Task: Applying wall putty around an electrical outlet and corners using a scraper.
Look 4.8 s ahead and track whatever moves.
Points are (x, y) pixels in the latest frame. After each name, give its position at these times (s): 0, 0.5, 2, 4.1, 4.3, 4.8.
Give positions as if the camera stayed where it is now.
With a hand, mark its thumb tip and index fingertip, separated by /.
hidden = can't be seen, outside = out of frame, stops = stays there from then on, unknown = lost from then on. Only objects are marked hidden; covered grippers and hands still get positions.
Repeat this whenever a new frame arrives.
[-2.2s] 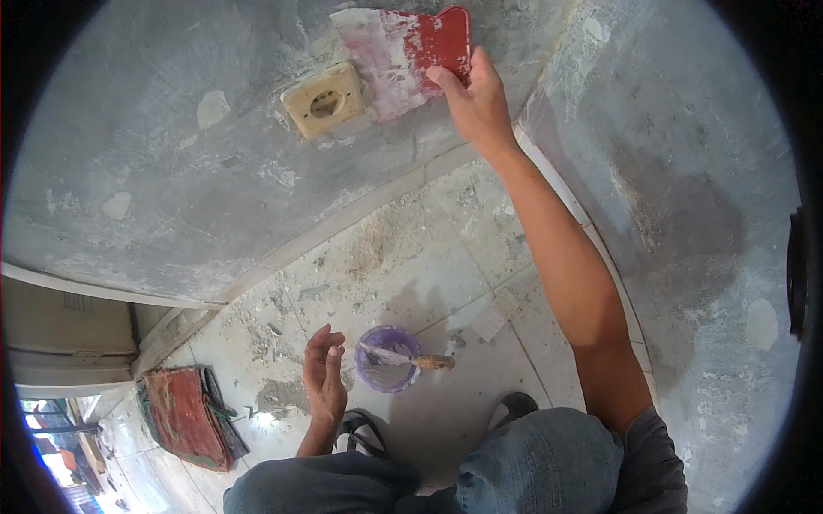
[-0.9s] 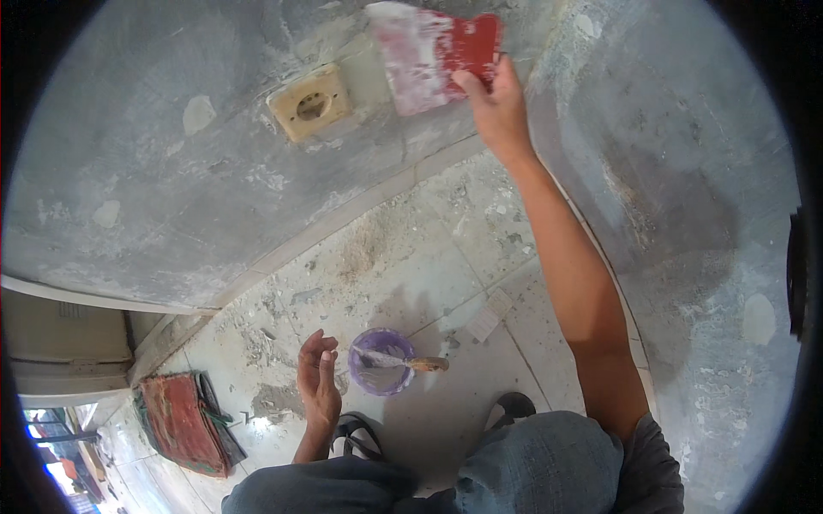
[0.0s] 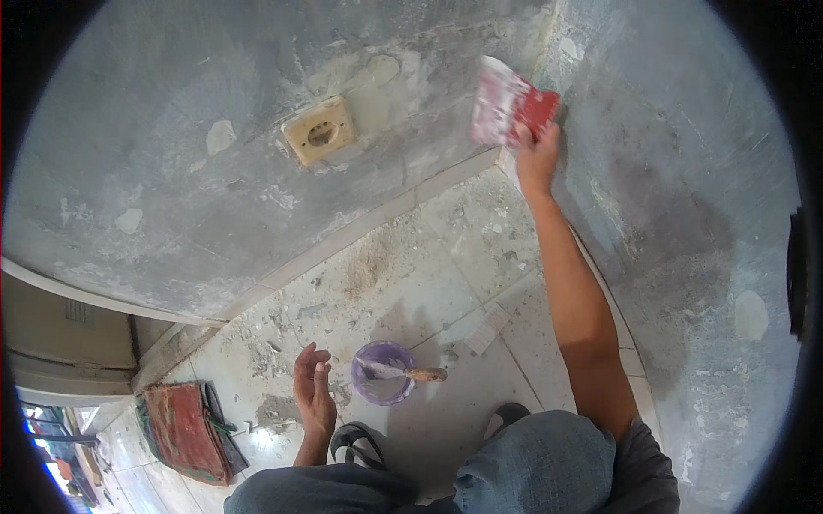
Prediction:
wide red plastic scraper: (512, 108) (465, 214) (445, 278) (429, 273) (422, 290) (414, 297)
metal putty knife with wooden handle: (401, 373) (401, 373) (361, 358) (332, 343) (347, 347) (356, 347)
left hand: (319, 365)/(313, 346) (325, 359)/(318, 341) (375, 386)/(369, 375) (332, 371)/(318, 351) (342, 374)/(331, 353) (350, 372)/(343, 354)
right hand: (515, 122)/(528, 120) (481, 227)/(480, 208) (473, 286)/(470, 254) (471, 273)/(484, 318) (462, 286)/(475, 327) (455, 297)/(453, 328)

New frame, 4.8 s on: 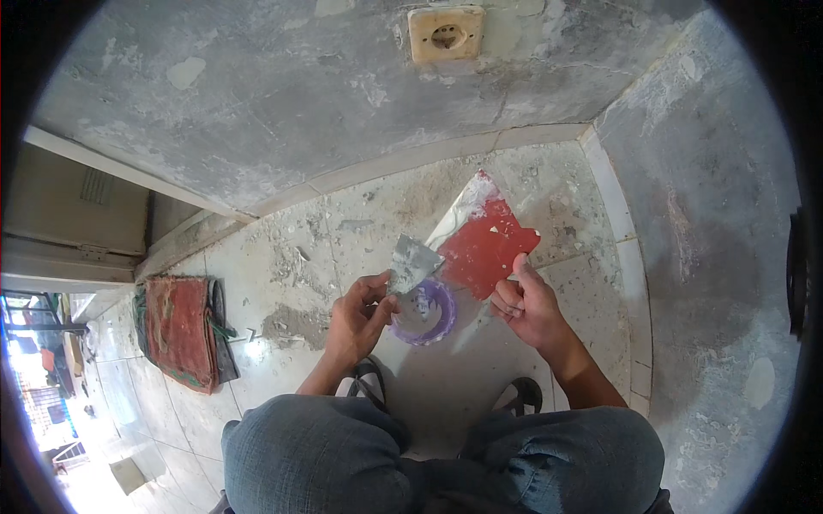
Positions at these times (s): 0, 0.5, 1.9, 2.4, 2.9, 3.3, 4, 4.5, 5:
wide red plastic scraper: (484, 239) (485, 234) (464, 258) (471, 253) (458, 277) (457, 288) (515, 232) (557, 195) (555, 181)
metal putty knife with wooden handle: (405, 274) (409, 269) (407, 273) (412, 269) (394, 257) (405, 272) (339, 243) (361, 249) (361, 256)
left hand: (391, 299)/(386, 278) (393, 296)/(392, 275) (398, 296)/(398, 274) (396, 298)/(394, 269) (386, 280)/(372, 260) (380, 277)/(387, 274) (339, 267)/(336, 256) (359, 273)/(346, 253) (362, 277)/(342, 247)
right hand: (524, 253)/(514, 283) (525, 255)/(511, 279) (509, 280)/(494, 265) (516, 273)/(508, 261) (501, 276)/(480, 266) (497, 282)/(473, 273) (558, 229)/(549, 205) (587, 210)/(613, 174) (591, 206)/(600, 166)

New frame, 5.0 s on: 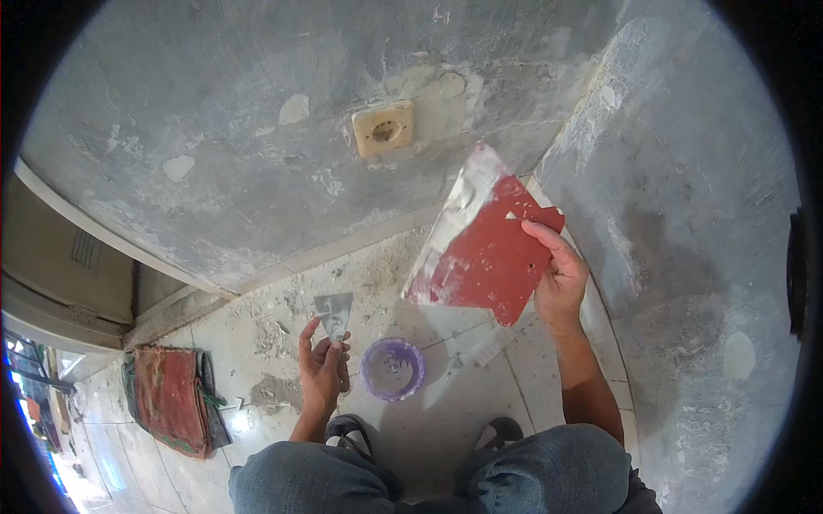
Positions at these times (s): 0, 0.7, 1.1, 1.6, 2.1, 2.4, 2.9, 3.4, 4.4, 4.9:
wide red plastic scraper: (486, 242) (522, 190) (510, 244) (529, 261) (525, 261) (536, 254) (611, 142) (613, 104) (588, 73) (606, 111)
metal putty knife with wooden handle: (334, 326) (324, 326) (317, 336) (325, 355) (348, 359) (352, 359) (347, 355) (345, 357) (346, 352) (342, 346)
left hand: (337, 345)/(317, 320) (326, 349)/(309, 326) (319, 355)/(312, 338) (338, 370)/(340, 369) (353, 374)/(357, 377) (356, 375)/(360, 377) (350, 372)/(356, 377) (348, 372)/(352, 378) (346, 370)/(351, 377) (341, 365)/(346, 372)
right hand: (521, 255)/(523, 219) (539, 185)/(534, 165) (521, 235)/(523, 214) (550, 262)/(556, 229) (557, 273)/(560, 240) (559, 270)/(566, 244) (620, 159)/(623, 149) (617, 112)/(623, 108) (565, 88)/(575, 77) (598, 118)/(600, 112)

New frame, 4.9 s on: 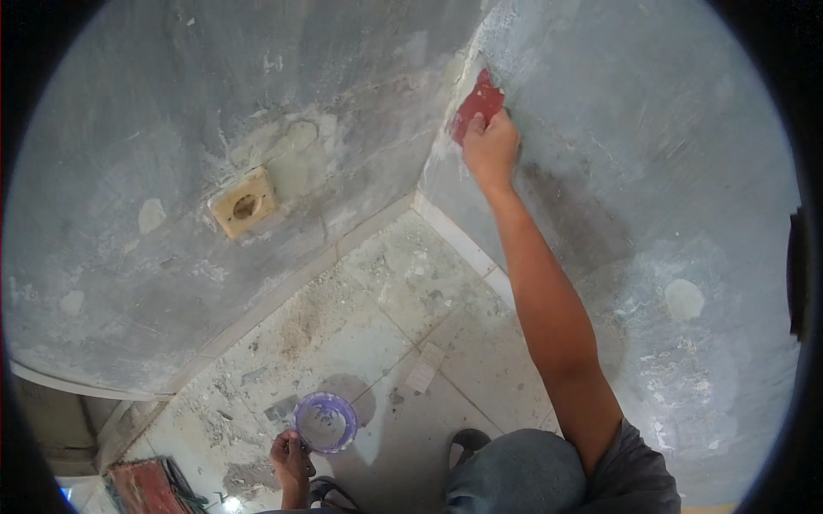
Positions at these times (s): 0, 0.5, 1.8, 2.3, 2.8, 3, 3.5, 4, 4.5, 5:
wide red plastic scraper: (477, 105) (472, 98) (469, 108) (455, 81) (430, 108) (474, 115) (466, 110) (468, 110) (462, 109) (435, 122)
right hand: (469, 116)/(471, 108) (471, 106)/(475, 106) (471, 118)/(472, 112) (432, 111)/(445, 98) (429, 128)/(435, 111) (470, 127)/(472, 126) (466, 117)/(469, 116) (468, 118)/(473, 117) (462, 116)/(465, 115) (440, 136)/(440, 132)

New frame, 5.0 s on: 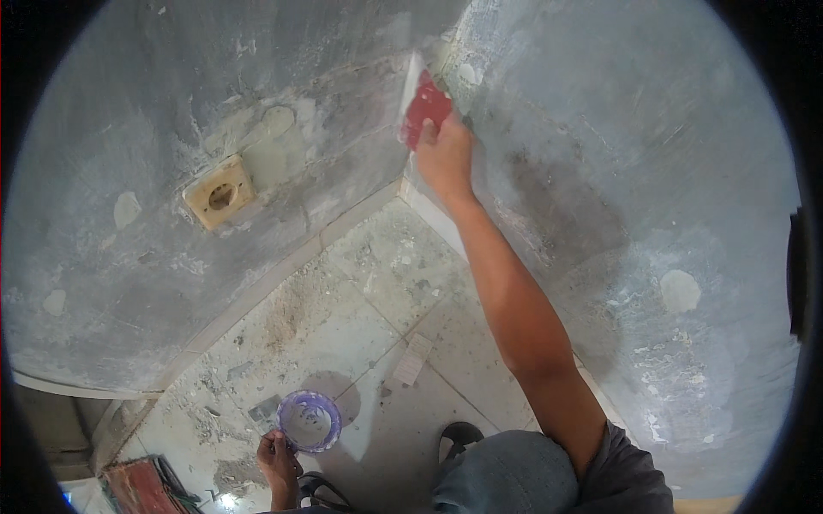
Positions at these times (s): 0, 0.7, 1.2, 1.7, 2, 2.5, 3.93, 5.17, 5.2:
wide red plastic scraper: (424, 105) (440, 95) (459, 93) (468, 100) (455, 107) (445, 110) (451, 106) (423, 156) (423, 161)
metal putty knife with wooden handle: (267, 416) (270, 417) (270, 421) (271, 420) (271, 420) (271, 421) (275, 419) (254, 405) (256, 405)
left hand: (278, 434)/(285, 437) (279, 433)/(286, 437) (282, 436)/(289, 440) (283, 436)/(290, 440) (282, 436)/(290, 441) (284, 436)/(289, 439) (286, 435)/(291, 438) (262, 433)/(243, 417) (264, 429)/(243, 409)
right hand: (430, 119)/(429, 116) (436, 108)/(440, 109) (459, 102)/(463, 98) (465, 108)/(467, 104) (459, 113)/(461, 109) (444, 117)/(449, 115) (450, 120)/(453, 114) (446, 160)/(440, 145) (448, 172)/(442, 153)

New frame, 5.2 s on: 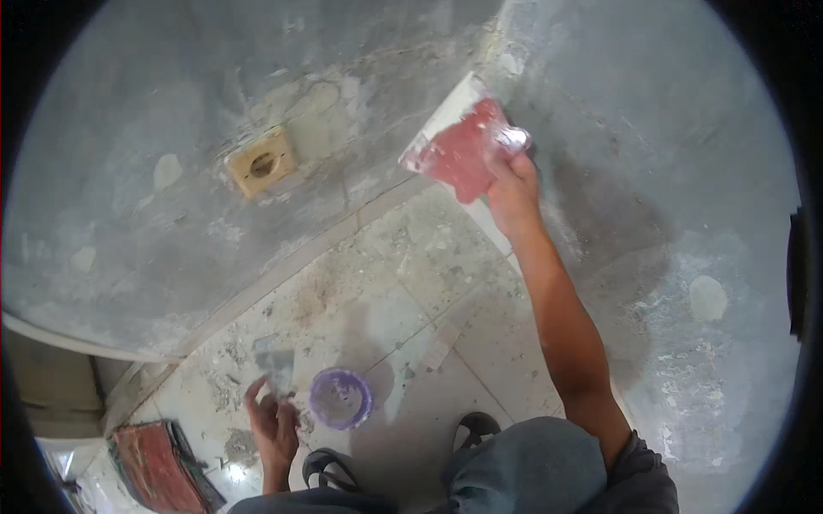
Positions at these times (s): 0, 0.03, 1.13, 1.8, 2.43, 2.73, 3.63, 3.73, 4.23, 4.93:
wide red plastic scraper: (463, 141) (463, 146) (496, 219) (464, 264) (561, 230) (534, 210) (510, 174) (512, 159) (531, 164) (410, 260)
metal putty knife with wooden handle: (278, 375) (279, 375) (429, 241) (453, 125) (471, 126) (473, 104) (456, 185) (453, 197) (483, 137) (512, 80)
left hand: (281, 404)/(265, 386) (284, 400)/(266, 378) (411, 280)/(417, 223) (442, 169)/(440, 118) (477, 140)/(465, 127) (483, 129)/(474, 113) (479, 164)/(492, 162) (478, 159)/(489, 161) (489, 156)/(501, 156) (386, 247)/(394, 248)
right hand: (485, 147)/(480, 131) (487, 157)/(482, 140) (508, 251)/(493, 237) (488, 280)/(481, 268) (579, 234)/(571, 224) (562, 216)/(554, 203) (550, 184)/(531, 170) (532, 194)/(508, 184) (506, 168)/(485, 167) (523, 92)/(516, 87)

